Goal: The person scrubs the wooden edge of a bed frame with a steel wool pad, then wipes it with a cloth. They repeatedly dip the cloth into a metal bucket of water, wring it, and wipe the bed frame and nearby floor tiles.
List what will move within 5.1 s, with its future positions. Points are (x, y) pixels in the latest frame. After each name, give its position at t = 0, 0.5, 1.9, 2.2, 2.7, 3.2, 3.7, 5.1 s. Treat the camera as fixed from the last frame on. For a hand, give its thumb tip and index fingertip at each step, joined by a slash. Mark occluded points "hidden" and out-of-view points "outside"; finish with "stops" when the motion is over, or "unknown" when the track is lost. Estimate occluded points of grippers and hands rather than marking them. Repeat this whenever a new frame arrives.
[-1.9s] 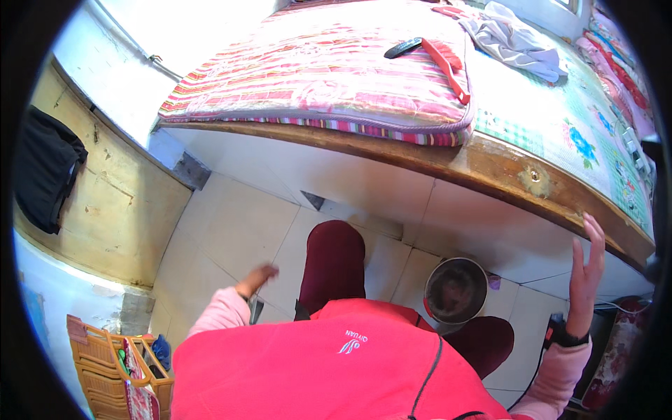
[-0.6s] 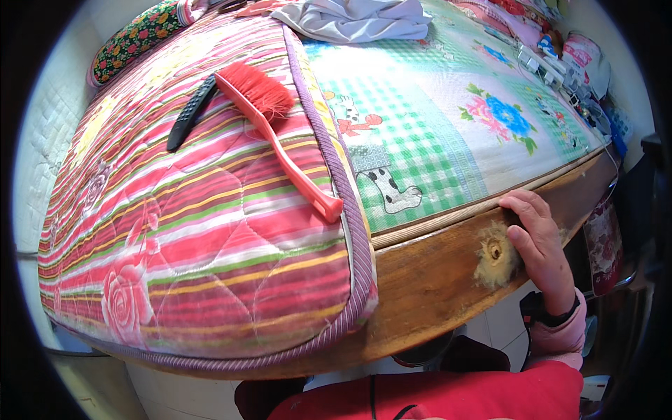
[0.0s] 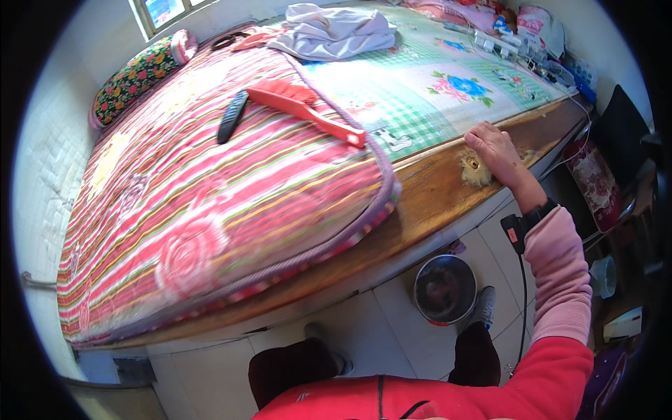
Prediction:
pink striped mattress pad: (215, 178) (215, 178) (153, 218) (134, 185) (162, 156) (161, 172) (187, 172) (200, 159)
metal bucket: (445, 290) (445, 290) (445, 290) (445, 290) (445, 290) (445, 290) (445, 290) (454, 301)
left hand: (295, 357)/(295, 354) (243, 372)/(241, 361) (193, 275)/(175, 247) (127, 199)/(119, 176) (126, 163)/(127, 145) (126, 219)/(126, 185) (138, 256)/(134, 227) (128, 256)/(120, 235)
right hand: (471, 140)/(472, 141) (473, 230)/(477, 197) (507, 333)/(509, 322) (512, 340)/(516, 327) (504, 342)/(509, 328) (487, 337)/(492, 326) (442, 327)/(443, 313) (455, 320)/(454, 317)

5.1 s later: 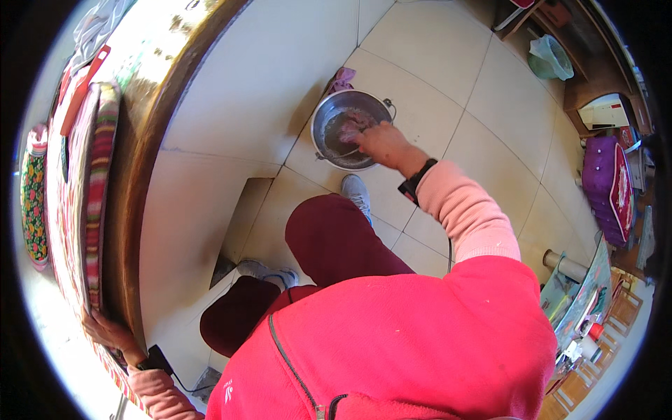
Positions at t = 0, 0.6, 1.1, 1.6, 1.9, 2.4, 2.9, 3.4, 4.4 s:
pink striped mattress pad: (76, 205) (75, 221) (75, 203) (73, 205) (51, 228) (45, 242) (43, 256) (41, 264) (41, 264)
metal bucket: (352, 129) (446, 201) (461, 234) (467, 225) (471, 218) stops
pink-purple cloth: (342, 80) (342, 80) (342, 80) (342, 80) (340, 81) (410, 111) (408, 129) (388, 128) (318, 146)
left hand: (91, 311)/(82, 304) (95, 303)/(87, 302) (95, 313)/(85, 307) (97, 328)/(86, 321) (103, 329)/(85, 327) (98, 307)/(82, 305) (93, 308)/(77, 303) (91, 312)/(75, 305) (87, 316)/(69, 306)
right hand: (365, 149)/(363, 146) (456, 209)/(463, 202) (478, 263)/(480, 256) (347, 127)/(344, 111) (338, 117)/(340, 104) (436, 134)/(438, 134) (402, 156)/(406, 141) (403, 144)/(404, 144) (333, 171)/(322, 161)

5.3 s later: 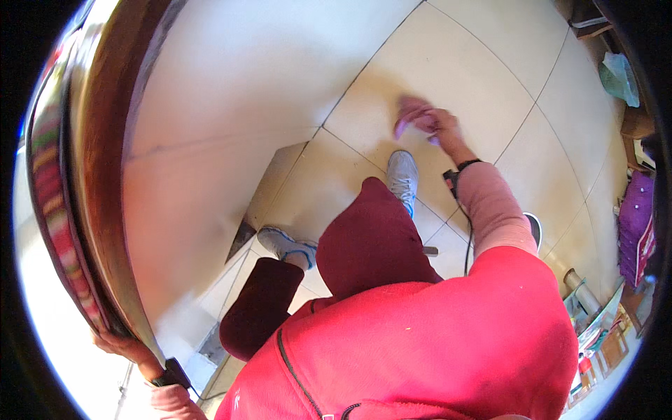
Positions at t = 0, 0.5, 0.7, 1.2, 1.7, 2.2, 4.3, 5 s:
pink striped mattress pad: (44, 215) (70, 212) (55, 224) (58, 258) (62, 273) (62, 283) (75, 298) (60, 257)
pink-purple cloth: (415, 115) (475, 183) (473, 185) (411, 184) (396, 161) (407, 191) (391, 109) outside
left hand: (110, 320)/(93, 317) (101, 322)/(89, 312) (103, 326)/(89, 317) (102, 323)/(93, 314) (106, 330)/(92, 320) (104, 334)/(93, 324) (118, 285)/(81, 287) (35, 259)/(33, 242)
right hand: (426, 121)/(423, 115) (467, 181)/(471, 173) (464, 174)/(468, 165) (412, 203)/(410, 192) (388, 162)/(385, 156) (407, 205)/(404, 200) (440, 94)/(381, 74) unknown

